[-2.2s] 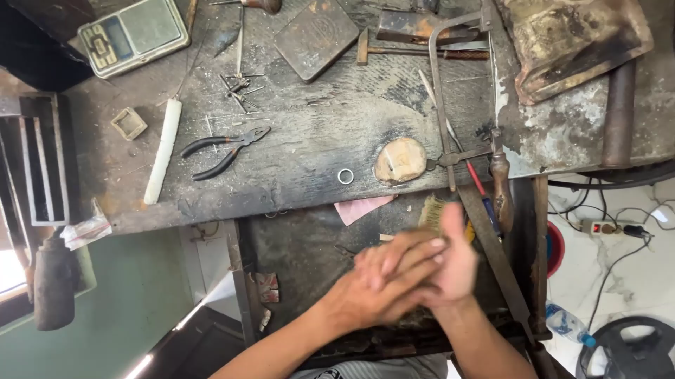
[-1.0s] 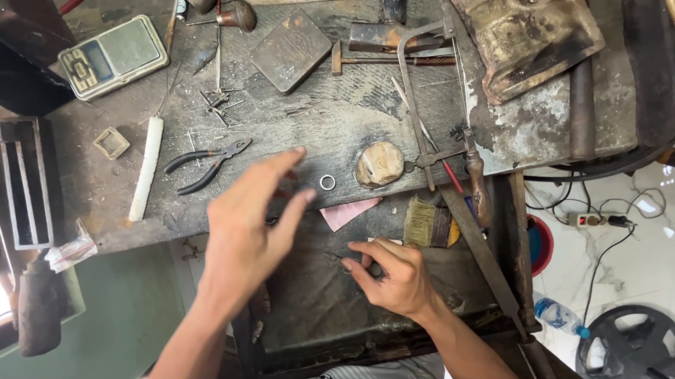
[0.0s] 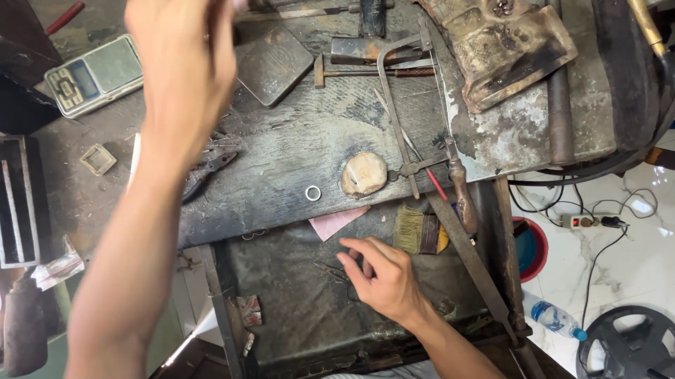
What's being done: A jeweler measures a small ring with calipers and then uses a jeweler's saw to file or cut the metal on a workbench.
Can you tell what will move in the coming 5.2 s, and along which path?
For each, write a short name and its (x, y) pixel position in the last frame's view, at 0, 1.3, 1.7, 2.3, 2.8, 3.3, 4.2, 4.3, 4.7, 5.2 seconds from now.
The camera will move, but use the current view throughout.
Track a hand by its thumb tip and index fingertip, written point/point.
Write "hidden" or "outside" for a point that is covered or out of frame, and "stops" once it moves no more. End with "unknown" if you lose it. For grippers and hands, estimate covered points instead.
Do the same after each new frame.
metal spring divider calipers: hidden (358, 264) (362, 266) (353, 249) stops
right hand: (342, 257)/(341, 242) (365, 276)/(363, 282) (367, 277)/(369, 283) (359, 267)/(358, 264) (363, 253)/(361, 265) (359, 265)/(362, 240) (359, 252)/(357, 264) (358, 255)/(358, 266) (357, 261)/(362, 259) (354, 267)/(361, 250)

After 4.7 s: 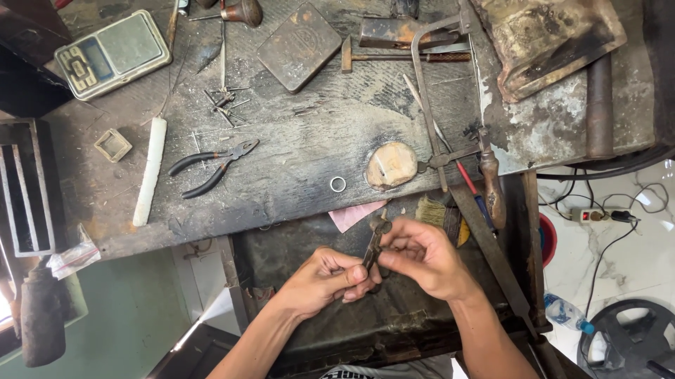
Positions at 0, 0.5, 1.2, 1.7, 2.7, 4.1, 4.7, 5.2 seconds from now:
left hand: (367, 270)/(364, 295) (367, 270)/(377, 284) (367, 270)/(376, 286) (370, 274)/(387, 278) (369, 270)/(382, 283) (366, 275)/(376, 292) (367, 274)/(370, 295) (369, 271)/(376, 290)
right hand: (381, 255)/(385, 252) (378, 261)/(384, 244) (380, 251)/(383, 252) (370, 267)/(371, 257) (381, 258)/(376, 241) (386, 257)/(391, 253) (380, 260)/(391, 251) (378, 256)/(393, 249)

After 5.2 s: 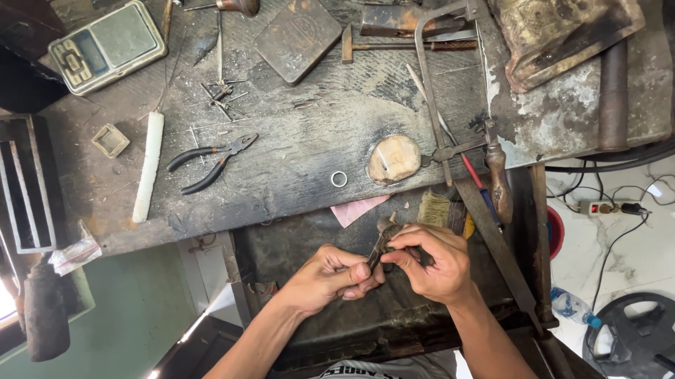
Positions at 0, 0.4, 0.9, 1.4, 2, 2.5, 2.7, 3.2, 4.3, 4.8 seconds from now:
metal spring divider calipers: (380, 247) (376, 245) (378, 244) (385, 234) (388, 231) (466, 166) (485, 128) (474, 117) (476, 118) (471, 114)
small silver ring: (339, 179) (339, 179) (339, 179) (339, 179) (339, 179) (354, 158) (396, 118) (409, 131) stops
left hand: (369, 270)/(377, 288) (367, 266)/(378, 283) (367, 267)/(380, 284) (370, 256)/(384, 272) (368, 254)/(381, 261) (359, 167)/(360, 145) (402, 133)/(403, 107) (418, 134)/(419, 117) (407, 132)/(408, 107) (406, 133)/(399, 122)
right hand: (379, 254)/(395, 247) (389, 249)/(386, 249) (378, 262)/(382, 248) (382, 244)/(380, 241) (378, 248)/(380, 235) (443, 180)/(445, 167) (463, 141)/(462, 125) (448, 120)/(450, 115) stops

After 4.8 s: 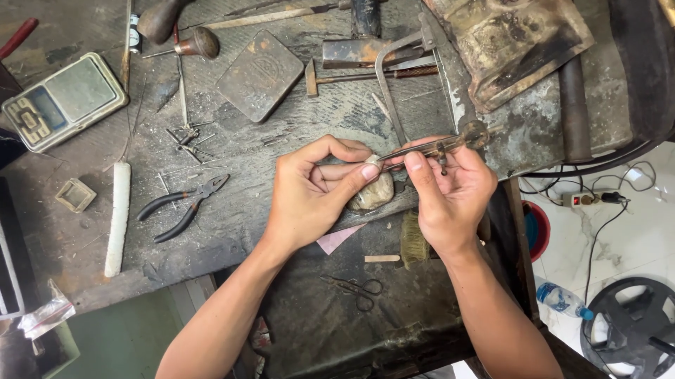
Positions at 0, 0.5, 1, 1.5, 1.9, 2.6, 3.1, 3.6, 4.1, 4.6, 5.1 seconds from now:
metal spring divider calipers: (435, 146) (434, 146) (435, 144) (436, 143) (435, 144) (435, 145) (437, 148) (437, 152) (437, 154) (445, 157) (453, 163)
right hand: (414, 155)/(417, 148) (411, 154)/(414, 147) (411, 154)/(415, 145) (415, 155)/(417, 146) (415, 155)/(418, 146) (412, 157)/(414, 148) (411, 159)/(414, 151) (412, 161)/(416, 154) (411, 163)/(415, 157) (419, 159)/(423, 155) (418, 170)/(428, 138)

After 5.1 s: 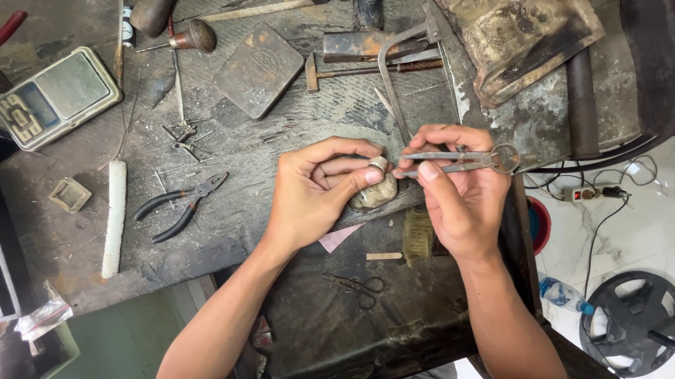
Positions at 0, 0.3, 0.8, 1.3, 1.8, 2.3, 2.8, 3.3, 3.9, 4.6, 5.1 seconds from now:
metal spring divider calipers: (459, 161) (450, 145) (452, 156) (448, 162) (447, 163) (445, 162) (446, 163) (446, 162) (446, 162) (440, 159) (440, 157)
right hand: (422, 168)/(433, 135) (417, 160)/(452, 113) (417, 162)/(420, 156) (414, 167)/(413, 167) (411, 167)/(417, 168) (411, 167)/(412, 169) (409, 171)/(410, 174) (408, 171)/(407, 173) (410, 170)/(411, 173) (405, 162)/(401, 166) (405, 161)/(403, 162)

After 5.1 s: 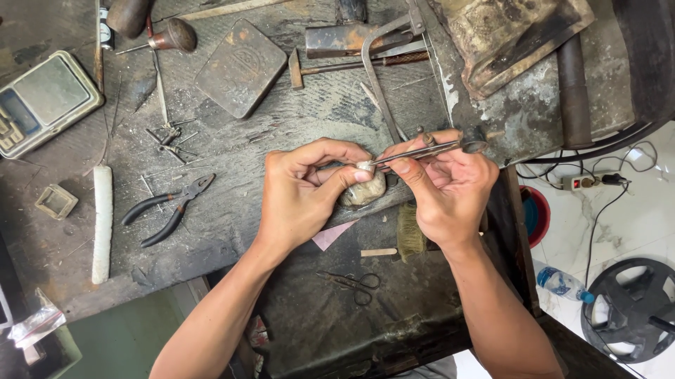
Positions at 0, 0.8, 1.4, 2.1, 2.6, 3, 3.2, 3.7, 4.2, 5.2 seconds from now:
small silver ring: (365, 166) (366, 167) (357, 155) stops
left hand: (371, 172)/(364, 161) (369, 172)/(364, 160) (352, 159)/(356, 144) (361, 166)/(361, 143) (363, 170)/(362, 149) stops
right hand: (393, 156)/(391, 157) (393, 153)/(395, 151) (405, 150)/(408, 142) (405, 152)/(410, 142) (397, 156)/(404, 146) stops

